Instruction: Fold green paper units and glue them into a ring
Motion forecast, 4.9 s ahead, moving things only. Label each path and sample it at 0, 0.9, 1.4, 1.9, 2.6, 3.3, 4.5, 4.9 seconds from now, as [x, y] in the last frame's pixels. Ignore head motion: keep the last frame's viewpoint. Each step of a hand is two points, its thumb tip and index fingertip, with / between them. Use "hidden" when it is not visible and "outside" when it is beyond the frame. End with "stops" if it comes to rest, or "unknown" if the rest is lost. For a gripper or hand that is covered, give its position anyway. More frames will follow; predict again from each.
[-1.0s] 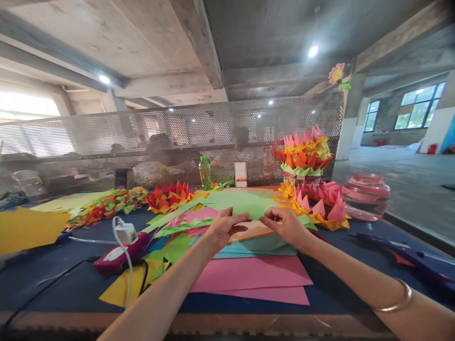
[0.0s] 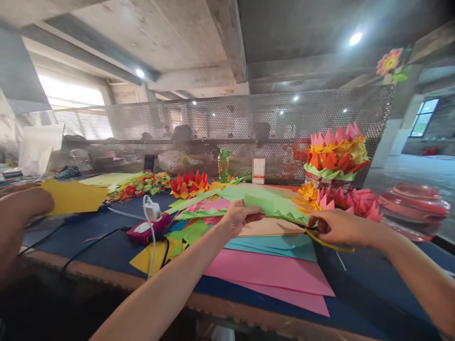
small light green paper piece: [259, 205] [283, 252] [272, 235] [266, 229] [252, 218] [254, 222] stops
scissors with yellow and red handles: [314, 233] [288, 226] [291, 219] [288, 222] [295, 225] [292, 230] stops
left hand: [261, 201]/[261, 203] [280, 257]/[283, 248] [282, 223]/[274, 225] [282, 221]/[277, 223] [269, 209]/[267, 209] [270, 213]/[268, 214] stops
right hand: [321, 237]/[311, 230] [275, 230]/[280, 217] [278, 221]/[284, 211] [274, 226]/[281, 217] [286, 224]/[285, 232] [282, 231]/[283, 237] [279, 234]/[284, 240] [277, 236]/[286, 241]

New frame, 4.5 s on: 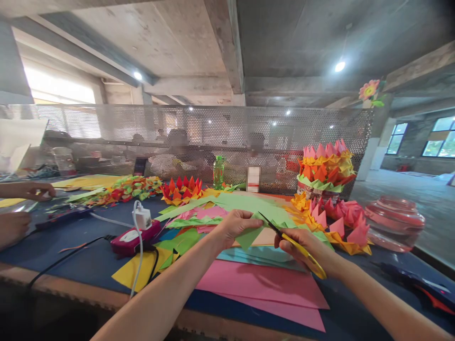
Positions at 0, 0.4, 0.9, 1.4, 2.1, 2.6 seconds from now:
small light green paper piece: [251, 233] [251, 232] [251, 236] [250, 228] [267, 234] [262, 248]
scissors with yellow and red handles: [290, 242] [289, 241] [290, 242] [291, 235] [296, 231] [291, 234]
left hand: [266, 223]/[264, 224] [268, 223]/[264, 225] [270, 226]/[265, 226] [264, 215]/[260, 215] [267, 237]/[272, 227] [278, 235]/[270, 238]
right hand: [275, 244]/[280, 250] [274, 246]/[281, 251] [275, 242]/[285, 250] [272, 238]/[279, 238] [277, 232]/[281, 223] [272, 241]/[276, 230]

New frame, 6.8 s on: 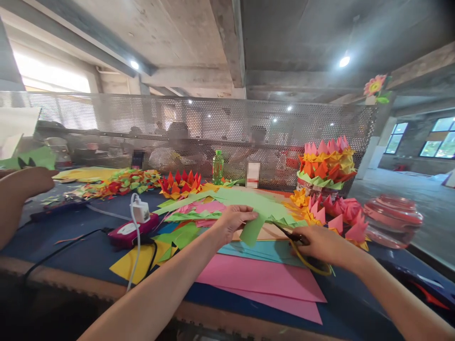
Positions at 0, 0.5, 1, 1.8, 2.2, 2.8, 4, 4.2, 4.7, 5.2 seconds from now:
small light green paper piece: hidden [256, 230] [253, 229] [262, 238] [262, 239] [267, 239] [256, 232] stops
scissors with yellow and red handles: [299, 246] [301, 247] [303, 218] [289, 229] [290, 231] [290, 228] [290, 228] [287, 231] [293, 237] [292, 240]
right hand: [298, 247]/[293, 241] [298, 241]/[297, 241] [292, 222]/[288, 218] [275, 237]/[278, 228] [276, 238]/[278, 228] [278, 231]/[280, 225] [278, 229]/[279, 228] [275, 237]/[279, 233] [278, 237]/[282, 242] [277, 241]/[280, 247]

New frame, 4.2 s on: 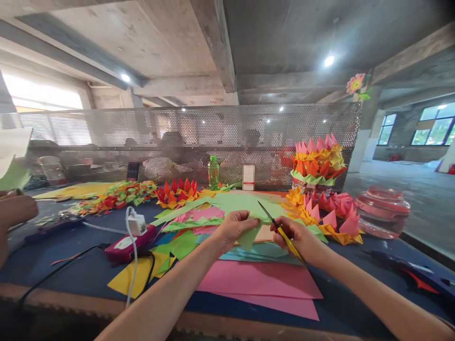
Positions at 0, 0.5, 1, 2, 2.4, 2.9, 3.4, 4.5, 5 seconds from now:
scissors with yellow and red handles: [281, 231] [286, 236] [286, 239] [285, 239] [286, 239] [287, 239] [286, 241] [288, 243] [292, 233]
left hand: [264, 221]/[261, 222] [263, 221]/[261, 221] [265, 224]/[262, 225] [266, 224]/[262, 225] [266, 225]/[263, 226] [264, 219]/[262, 226] [262, 217]/[259, 226] [267, 223]/[263, 231] [261, 213]/[260, 223]
right hand: [269, 238]/[274, 233] [272, 237]/[277, 242] [271, 241]/[276, 247] [271, 243]/[279, 249] [272, 243]/[281, 250] [271, 245]/[281, 250] [271, 246]/[283, 250] [271, 248]/[286, 251] [273, 230]/[288, 241]

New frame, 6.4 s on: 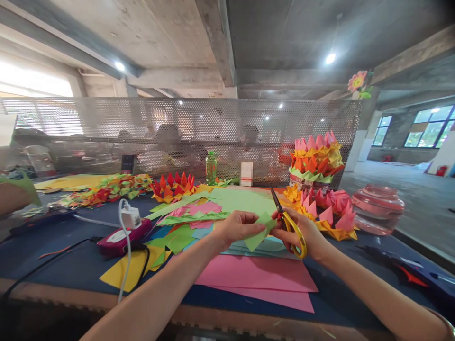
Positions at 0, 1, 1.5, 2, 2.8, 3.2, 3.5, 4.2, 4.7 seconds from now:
small light green paper piece: [260, 232] [244, 219] [246, 221] [247, 223] [256, 229] [254, 225] [256, 223] [255, 232] [255, 235]
scissors with yellow and red handles: [287, 224] [302, 234] [319, 243] stops
left hand: [271, 226]/[268, 229] [254, 209]/[250, 214] unknown
right hand: [269, 232]/[274, 221] [301, 234]/[300, 233] [264, 231]/[270, 234] [264, 273]/[260, 274] [270, 225]/[267, 229] [271, 222]/[267, 224] [274, 220]/[274, 226] [272, 230]/[264, 230] [269, 234]/[260, 240]

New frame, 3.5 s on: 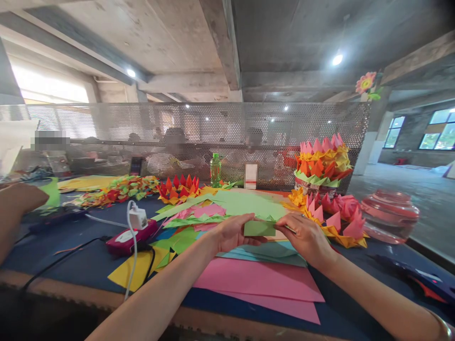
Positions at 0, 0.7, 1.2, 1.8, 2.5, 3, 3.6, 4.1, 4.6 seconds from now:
small light green paper piece: [259, 227] [258, 236] [259, 240] [259, 257] [256, 257] [254, 259] [254, 257] [255, 259] [256, 261]
left hand: [258, 214]/[266, 226] [266, 223]/[266, 225] [261, 235]/[261, 220] [250, 273]/[255, 272] [246, 267]/[246, 279] [247, 277]/[244, 286] [245, 269]/[249, 279] [245, 279]/[242, 285] [243, 283]/[240, 290]
right hand: [278, 225]/[278, 231] [276, 235]/[268, 235] [273, 239]/[264, 245] [272, 259]/[264, 261] [265, 276]/[271, 286] [266, 271]/[272, 279] [266, 274]/[273, 278] [269, 272]/[265, 265] [272, 279]/[265, 269]

